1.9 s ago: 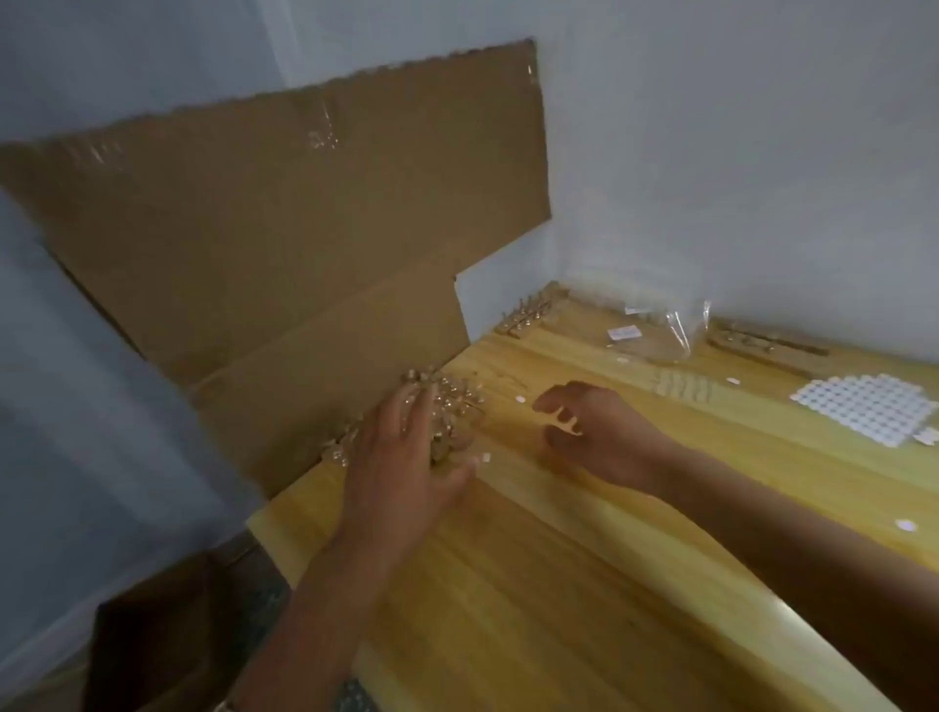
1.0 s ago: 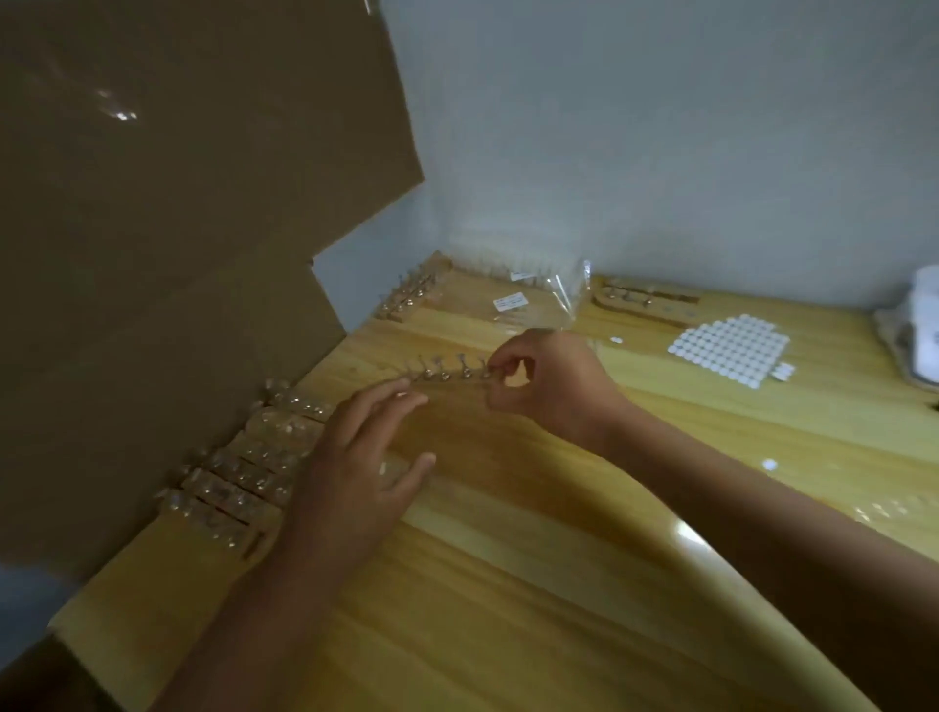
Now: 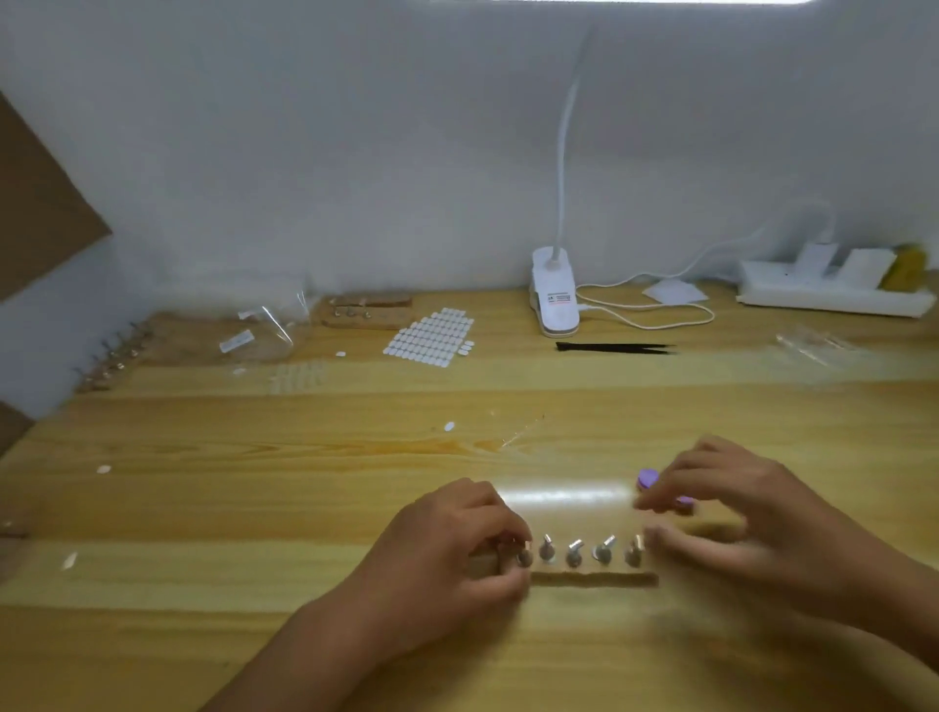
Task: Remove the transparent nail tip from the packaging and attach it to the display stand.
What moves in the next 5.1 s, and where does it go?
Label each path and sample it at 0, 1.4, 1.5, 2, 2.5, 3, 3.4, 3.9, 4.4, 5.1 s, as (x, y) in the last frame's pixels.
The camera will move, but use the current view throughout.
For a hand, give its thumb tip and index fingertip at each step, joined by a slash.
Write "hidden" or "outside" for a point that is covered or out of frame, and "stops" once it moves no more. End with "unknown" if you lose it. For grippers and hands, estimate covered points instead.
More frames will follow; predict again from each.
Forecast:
strip of clear nail tips: hidden (391, 386) (454, 391) (593, 471) (560, 470) (545, 471) (565, 480) (564, 486) (556, 493) (547, 501)
strip of clear nail tips: (298, 377) (373, 391) (415, 406) (392, 411) (372, 416) (353, 420) stops
transparent nail tip: hidden hidden hidden hidden hidden hidden hidden hidden (594, 453) (522, 544)
left hand: (529, 569)/(539, 544) (371, 390)/(366, 356) (426, 412)/(425, 377) (431, 451)/(443, 430) (428, 464)/(386, 395) (444, 472)/(480, 454) (518, 500)/(543, 486) (511, 508)/(550, 492) (499, 502)/(543, 484) (529, 558)/(530, 541)
right hand: (641, 531)/(640, 527) (387, 382)/(382, 340) (443, 406)/(434, 363) (601, 496)/(586, 436) (576, 503)/(557, 446) (588, 506)/(565, 467) (593, 509)/(578, 474) (594, 482)/(589, 473) (605, 460)/(617, 457) (523, 575)/(529, 545)

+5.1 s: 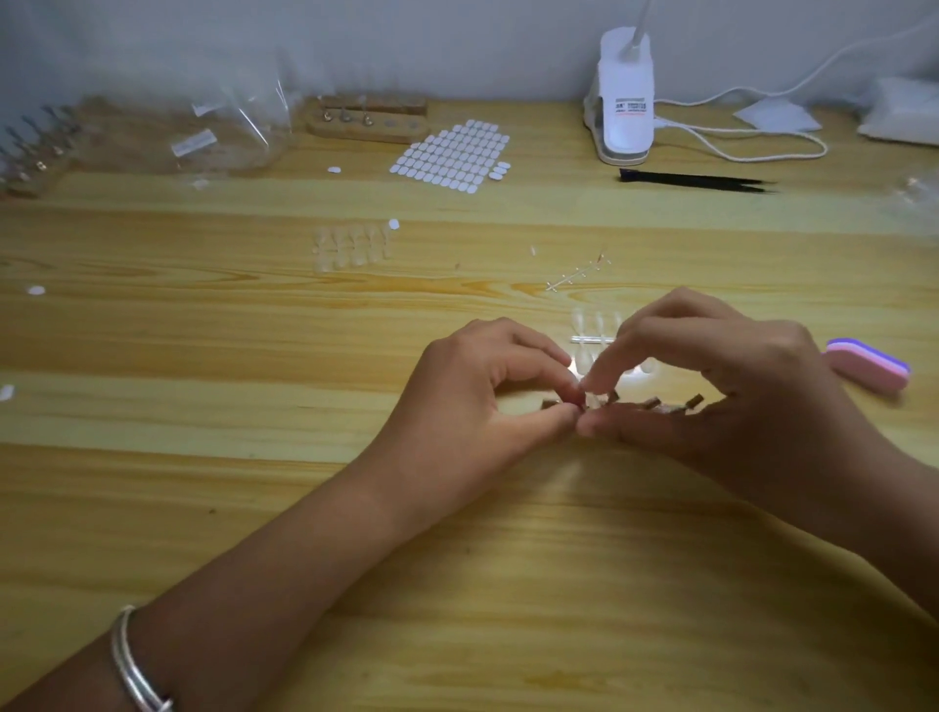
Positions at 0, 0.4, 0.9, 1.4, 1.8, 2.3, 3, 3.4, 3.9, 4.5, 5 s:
strip of clear nail tips: (600, 338) (600, 338) (600, 338) (600, 338) (600, 338) (600, 338) (600, 338) (600, 338) (635, 341) (635, 346) (617, 345)
transparent nail tip: hidden hidden hidden hidden hidden hidden hidden hidden hidden (658, 329) (614, 390)
left hand: (583, 416)/(588, 396) (582, 415)/(585, 394) (592, 419)/(596, 399) (587, 416)/(588, 390) (585, 416)/(586, 394) (590, 414)/(591, 393) (589, 414)/(594, 391) (584, 414)/(589, 402) (663, 456)/(637, 352) (652, 427)/(623, 367) (617, 421)/(606, 387)
right hand: (589, 433)/(594, 398) (576, 422)/(593, 405) (587, 372)/(585, 374) (599, 403)/(579, 394) (592, 393)/(583, 396) (595, 406)/(582, 401) (572, 396)/(584, 388) (661, 279)/(659, 290) (649, 368)/(636, 343) (656, 335)/(665, 327) (630, 416)/(632, 384)

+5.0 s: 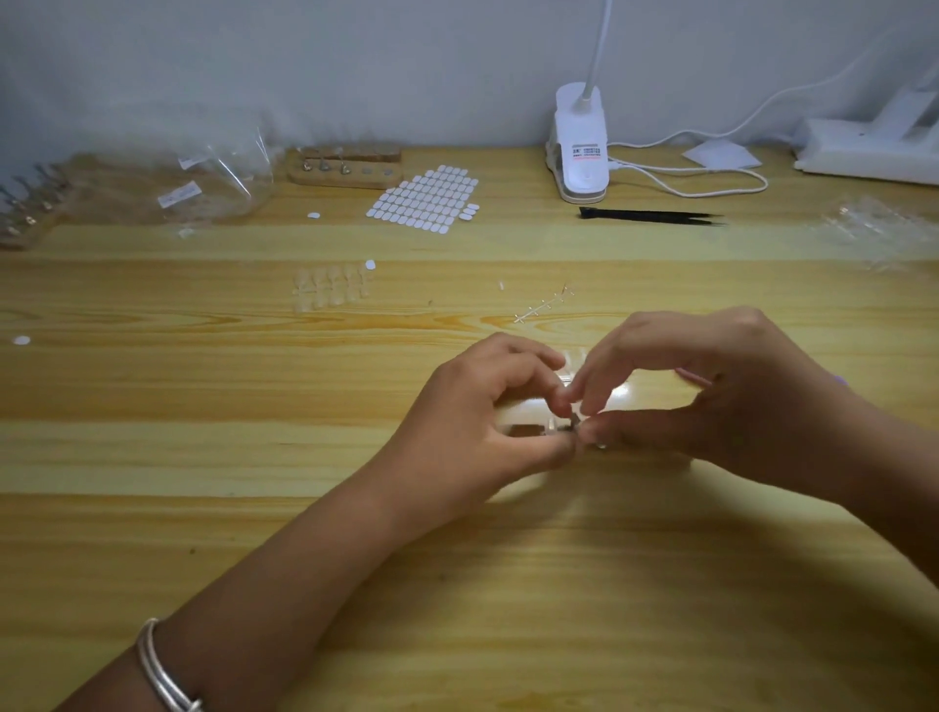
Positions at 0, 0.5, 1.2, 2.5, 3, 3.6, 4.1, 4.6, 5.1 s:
strip of clear nail tips: (575, 368) (575, 368) (575, 368) (575, 368) (573, 377) (580, 380) (595, 380) (587, 379) (587, 379)
transparent nail tip: (574, 415) (561, 415) (551, 419) (574, 423) stops
transparent nail tip: hidden hidden hidden hidden hidden hidden (627, 347) (599, 421) (595, 429)
left hand: (580, 444)/(568, 413) (581, 440)/(571, 424) (577, 437)/(569, 420) (574, 431)/(572, 420) (580, 430)/(576, 386) stops
right hand: (588, 440)/(586, 410) (573, 444)/(574, 410) (567, 452)/(569, 426) (584, 386)/(565, 371) (589, 383)/(587, 377) (589, 384)/(580, 352) (630, 353)/(655, 348) (601, 447)/(610, 415) (599, 441)/(615, 426)

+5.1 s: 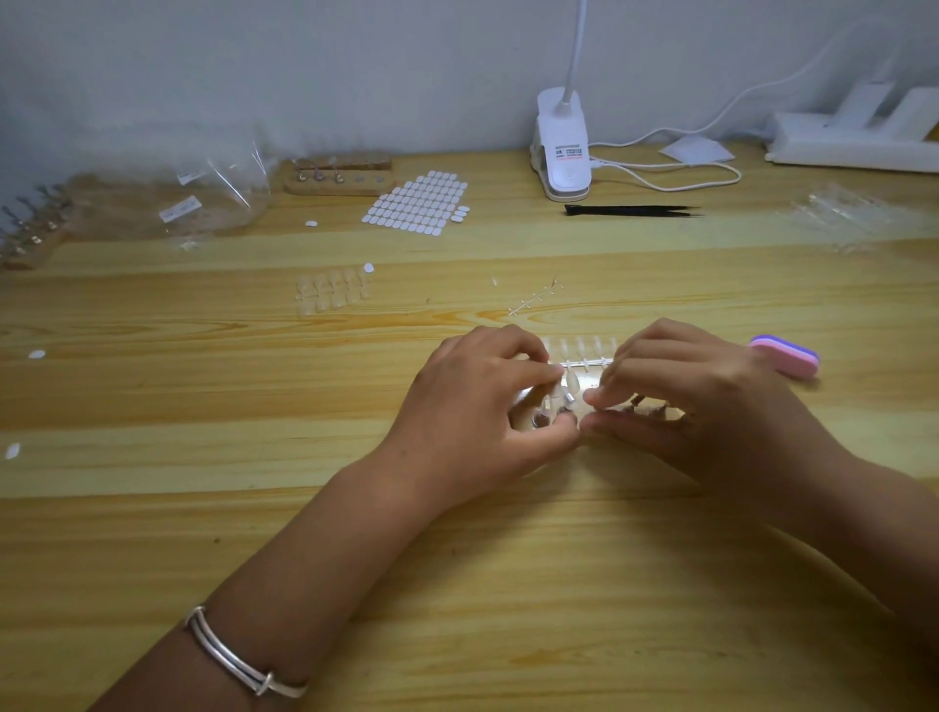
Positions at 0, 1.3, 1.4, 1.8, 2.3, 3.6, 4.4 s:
strip of clear nail tips: (578, 363) (595, 358) (595, 358) (566, 360) (558, 360) (585, 345) (583, 346)
transparent nail tip: hidden hidden hidden hidden (562, 355) (642, 399) (625, 405)
left hand: (575, 412)/(565, 376) (606, 408)/(582, 407) (605, 410)/(584, 404) (497, 377)/(548, 354) (512, 392)/(544, 373) (513, 381)/(552, 370) (514, 383)/(550, 373)
right hand: (592, 418)/(606, 404) (609, 402)/(616, 408) (604, 403)/(619, 410) (592, 360)/(577, 348) (570, 361)/(568, 353) (646, 414)/(655, 397) (626, 417)/(637, 402)

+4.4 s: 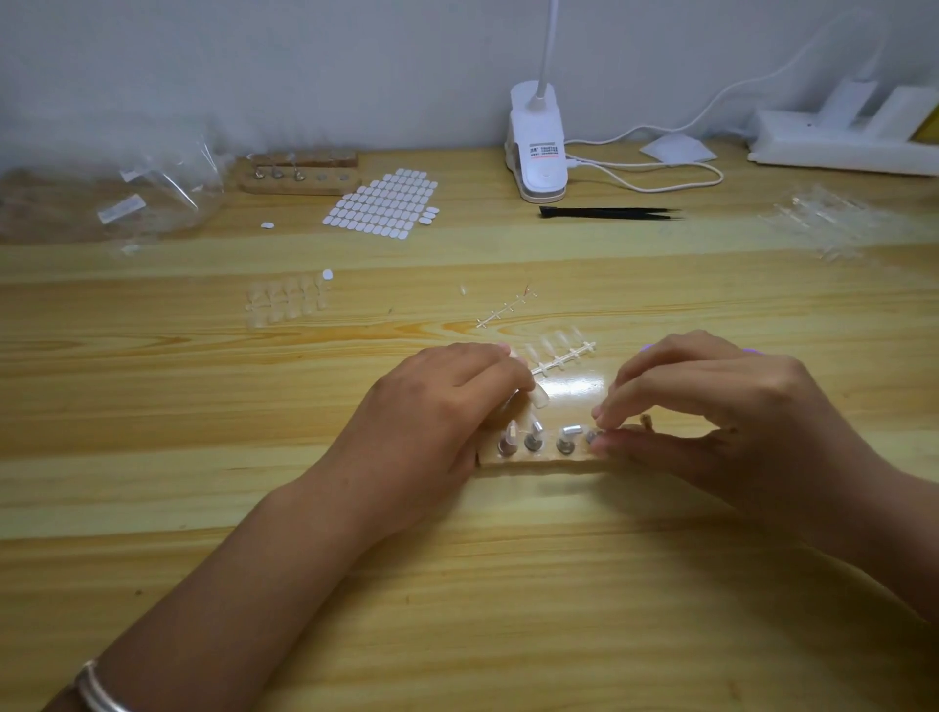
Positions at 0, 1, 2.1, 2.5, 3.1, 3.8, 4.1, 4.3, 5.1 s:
strip of clear nail tips: (555, 363) (576, 359) hidden hidden (527, 382) (516, 368) (516, 373) (526, 368) (606, 344)
transparent nail tip: (599, 429) (613, 422) (635, 416) (625, 421) (612, 424) stops
transparent nail tip: hidden hidden hidden hidden hidden hidden hidden (533, 366) (645, 424)
left hand: (477, 407)/(520, 391) (622, 429)/(603, 428) (613, 436)/(614, 439) (609, 434)/(613, 443) (461, 366)/(499, 364) (469, 415)/(513, 395) (483, 403)/(501, 407) (484, 413)/(499, 415) (625, 448)/(617, 430)
right hand: (599, 443)/(611, 427) (627, 429)/(622, 421) (628, 422)/(614, 428) (614, 407)/(607, 426) (553, 392)/(531, 385) (530, 370)/(519, 362) (528, 385)/(532, 369) (537, 370)/(547, 361) (643, 454)/(657, 417)

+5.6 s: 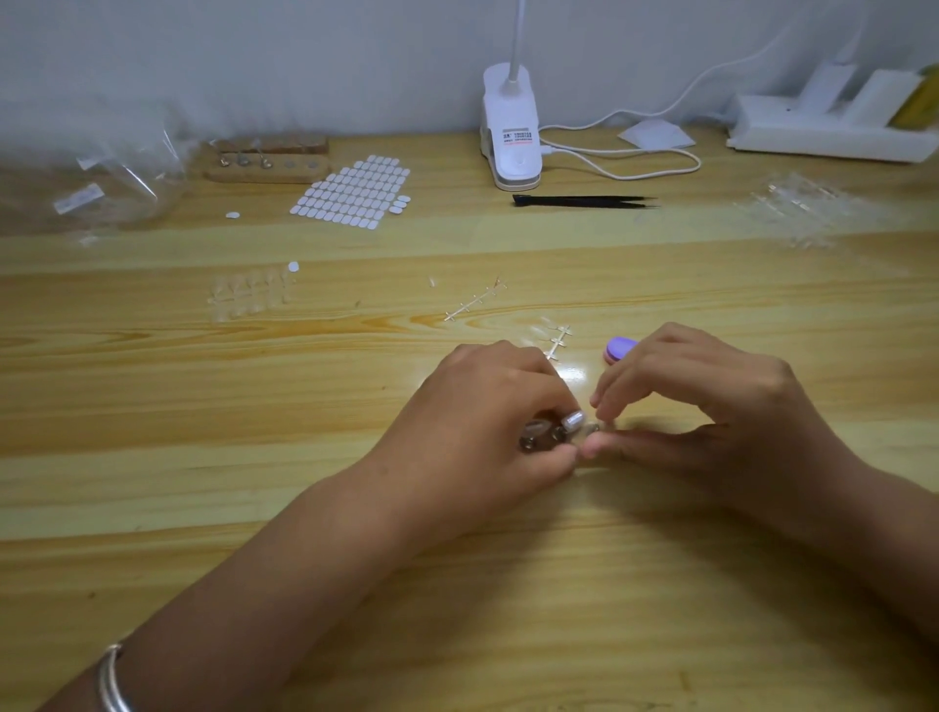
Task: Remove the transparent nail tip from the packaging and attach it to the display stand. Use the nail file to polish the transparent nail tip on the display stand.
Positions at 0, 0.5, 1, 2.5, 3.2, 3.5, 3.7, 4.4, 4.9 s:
wooden nail display stand with metal pegs: (558, 442) (558, 442) (558, 442) (596, 440) (553, 485) stops
purple and pink oval nail buffer: (624, 351) (624, 351) (624, 351) (624, 351) (624, 351) (632, 351) (645, 346) (585, 415) (590, 426)
pink and purple oval nail buffer: hidden hidden hidden (744, 364) (723, 339) (730, 339) (735, 339) (776, 340) (776, 340)
metal nail holder peg: hidden hidden hidden hidden (473, 446) (483, 425) (522, 378) (535, 425) (543, 440)
transparent nail tip: hidden hidden hidden hidden hidden (483, 416) (523, 367) (534, 414) (544, 431)
transparent nail tip: (599, 423) (610, 417) (614, 412) (607, 415) (607, 415) (607, 415) (607, 415) hidden hidden
left hand: (591, 441)/(582, 423) (619, 431)/(604, 401) (616, 413)/(603, 413) (577, 446)/(581, 399) (482, 455)/(486, 457) (499, 434)/(499, 421) (540, 408)/(531, 337) (559, 443)/(552, 415) (561, 458)/(566, 436)
right hand: (588, 442)/(612, 420) (621, 407)/(625, 409) (610, 400)/(604, 419) (731, 303)/(735, 319) (711, 337)/(709, 315) (640, 356)/(633, 337) (643, 359)/(627, 336) (621, 431)/(584, 399) (619, 420)/(612, 389)

